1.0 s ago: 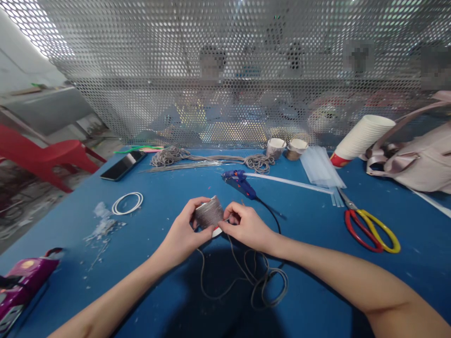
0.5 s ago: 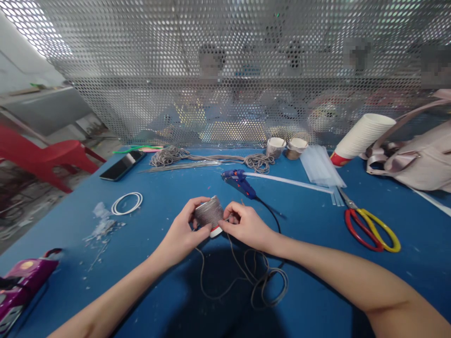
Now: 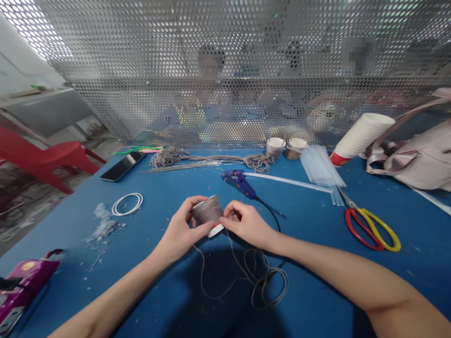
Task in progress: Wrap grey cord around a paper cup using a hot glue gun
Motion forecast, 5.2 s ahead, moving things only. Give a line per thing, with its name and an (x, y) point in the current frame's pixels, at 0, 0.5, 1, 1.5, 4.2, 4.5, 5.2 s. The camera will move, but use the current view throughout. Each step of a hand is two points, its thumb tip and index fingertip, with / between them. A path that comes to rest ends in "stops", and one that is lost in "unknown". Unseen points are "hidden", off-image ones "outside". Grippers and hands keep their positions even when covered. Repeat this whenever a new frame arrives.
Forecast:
cord-wrapped paper cup: (209, 214) (209, 216) (211, 216) (217, 205) (182, 192) stops
length of grey cord: (252, 277) (251, 277) (253, 277) (252, 277) (224, 211) stops
left hand: (212, 221)/(207, 203) (201, 208)/(205, 203) (196, 206)/(204, 208) (191, 196)/(191, 206) unknown
right hand: (219, 221)/(226, 222) (221, 220)/(225, 222) (213, 237)/(217, 198) (216, 224)/(224, 187) unknown

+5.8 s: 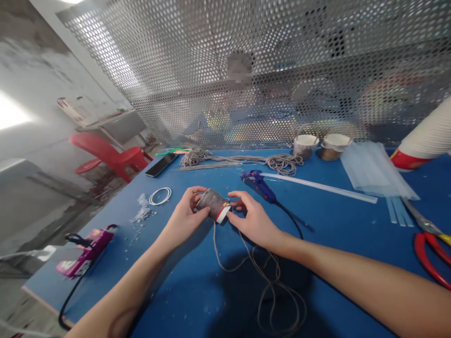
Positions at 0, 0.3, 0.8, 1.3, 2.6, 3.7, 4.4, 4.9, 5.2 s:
cord-wrapped paper cup: (214, 206) (217, 206) (217, 204) (216, 202) (179, 170) (216, 194) (216, 193) (221, 193) (221, 192)
blue hot glue gun: (257, 184) (257, 184) (257, 184) (257, 184) (257, 184) (266, 171) (245, 221) (253, 219) (264, 208)
length of grey cord: (266, 275) (267, 274) (267, 273) (265, 271) (250, 276) (250, 269) (257, 276) (247, 267) (250, 271)
left hand: (211, 207)/(208, 193) (215, 212)/(212, 194) (220, 213)/(213, 191) (217, 211)/(211, 189) (177, 185)/(149, 164) (215, 209)/(201, 186) (215, 208)/(203, 185) (219, 211)/(207, 185) (217, 212)/(206, 185)
right hand: (229, 213)/(226, 197) (226, 219)/(226, 202) (227, 217)/(226, 202) (231, 209)/(230, 211) (276, 194)/(274, 191) (262, 183)/(258, 184) (240, 226)/(246, 226) (244, 228)/(252, 225) (256, 221)/(258, 217)

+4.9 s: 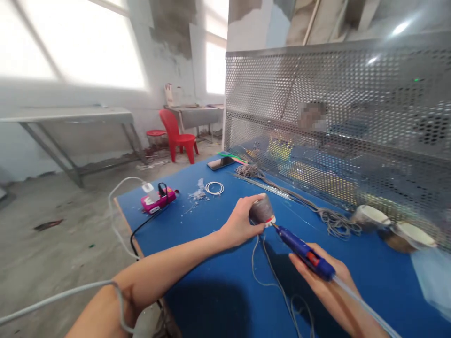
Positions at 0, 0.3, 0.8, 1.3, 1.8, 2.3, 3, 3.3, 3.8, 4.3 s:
blue hot glue gun: (304, 253) (312, 249) (309, 253) (301, 254) (293, 255) (281, 260) (281, 259) (280, 261) (287, 254) (292, 249)
length of grey cord: (283, 293) (285, 297) (295, 315) (288, 295) (284, 295) (287, 304) stops
left hand: (264, 226)/(264, 198) (261, 225)/(264, 198) (262, 225)/(263, 198) (257, 227)/(255, 199) (254, 224)/(253, 200) (255, 225)/(255, 203) (255, 226)/(255, 203) (255, 226)/(255, 203) (253, 226)/(252, 201) (251, 226)/(251, 201)

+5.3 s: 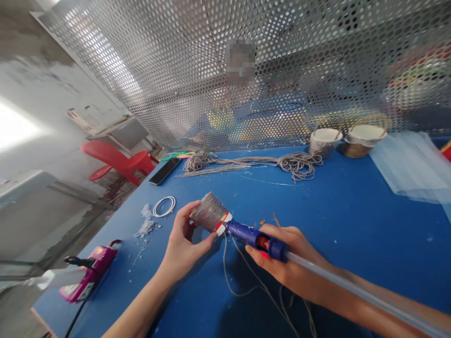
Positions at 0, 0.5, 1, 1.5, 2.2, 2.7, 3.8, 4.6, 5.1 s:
cord-wrapped paper cup: (211, 214) (210, 214) (210, 214) (208, 213) (208, 212) (209, 213) (208, 208) (221, 218) (223, 230)
blue hot glue gun: (256, 239) (257, 237) (259, 229) (259, 229) (258, 231) (255, 243) (272, 203) stops
length of grey cord: (275, 300) (275, 300) (275, 300) (276, 300) (275, 301) (275, 301) (278, 303) (295, 328) outside
left hand: (215, 232)/(199, 205) (215, 232)/(199, 205) (213, 232)/(197, 205) (211, 233)/(194, 207) (209, 232)/(195, 209) (209, 232)/(195, 208) (208, 224)/(197, 199) (221, 236)/(213, 209) (226, 243)/(219, 213)
right hand: (251, 248)/(260, 257) (253, 245)/(262, 255) (253, 237)/(259, 252) (253, 241)/(255, 254) (251, 239)/(256, 253) (250, 250)/(259, 261) (287, 224)/(294, 220) (239, 249)/(243, 252) (242, 238)/(242, 245)

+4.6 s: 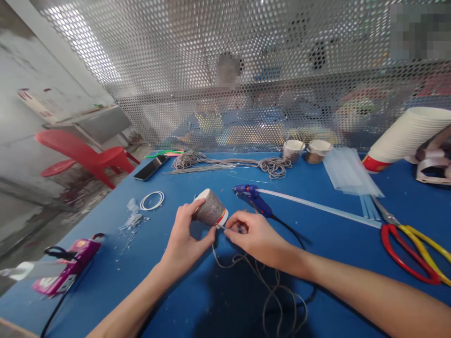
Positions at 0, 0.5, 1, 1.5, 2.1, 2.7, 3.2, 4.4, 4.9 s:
cord-wrapped paper cup: (211, 208) (213, 218) (214, 219) (213, 219) (212, 220) (212, 220) (212, 221) (248, 224) (245, 233)
length of grey cord: (266, 284) (271, 288) (271, 288) (270, 287) (270, 286) (270, 286) (270, 285) (273, 288) (273, 307)
left hand: (210, 225)/(205, 200) (214, 229)/(210, 204) (214, 230)/(210, 207) (214, 229)/(208, 207) (213, 231)/(206, 207) (212, 231)/(206, 207) (201, 226)/(199, 206) (242, 240)/(245, 229) (248, 248)/(243, 235)
right hand: (226, 233)/(229, 234) (229, 223)/(228, 229) (228, 224)/(228, 230) (228, 226)/(228, 231) (228, 227)/(231, 231) (228, 226)/(231, 230) (228, 225)/(231, 228) (262, 239)/(253, 223) (261, 249)/(254, 244)

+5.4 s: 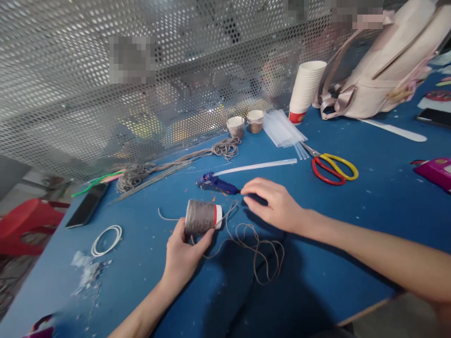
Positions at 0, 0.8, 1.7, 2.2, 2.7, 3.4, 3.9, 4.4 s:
cord-wrapped paper cup: (203, 217) (188, 209) (177, 203) (190, 212) (197, 211) (195, 211) (184, 208) (188, 206)
blue hot glue gun: (215, 184) (214, 187) (224, 184) (213, 193) (214, 190) (215, 195) (228, 207) (229, 214)
left hand: (210, 228)/(201, 223) (198, 217)/(189, 211) (191, 210)/(181, 203) (202, 215)/(194, 214) (211, 220)/(201, 217) (207, 218)/(197, 218) (196, 213)/(186, 210) (199, 212)/(191, 209)
right hand: (243, 201)/(236, 197) (212, 207)/(207, 201) (220, 197)/(222, 195) (206, 209)/(209, 205) (210, 207)/(209, 206) (211, 211)/(210, 208) (220, 220)/(220, 219) (228, 222)/(237, 223)

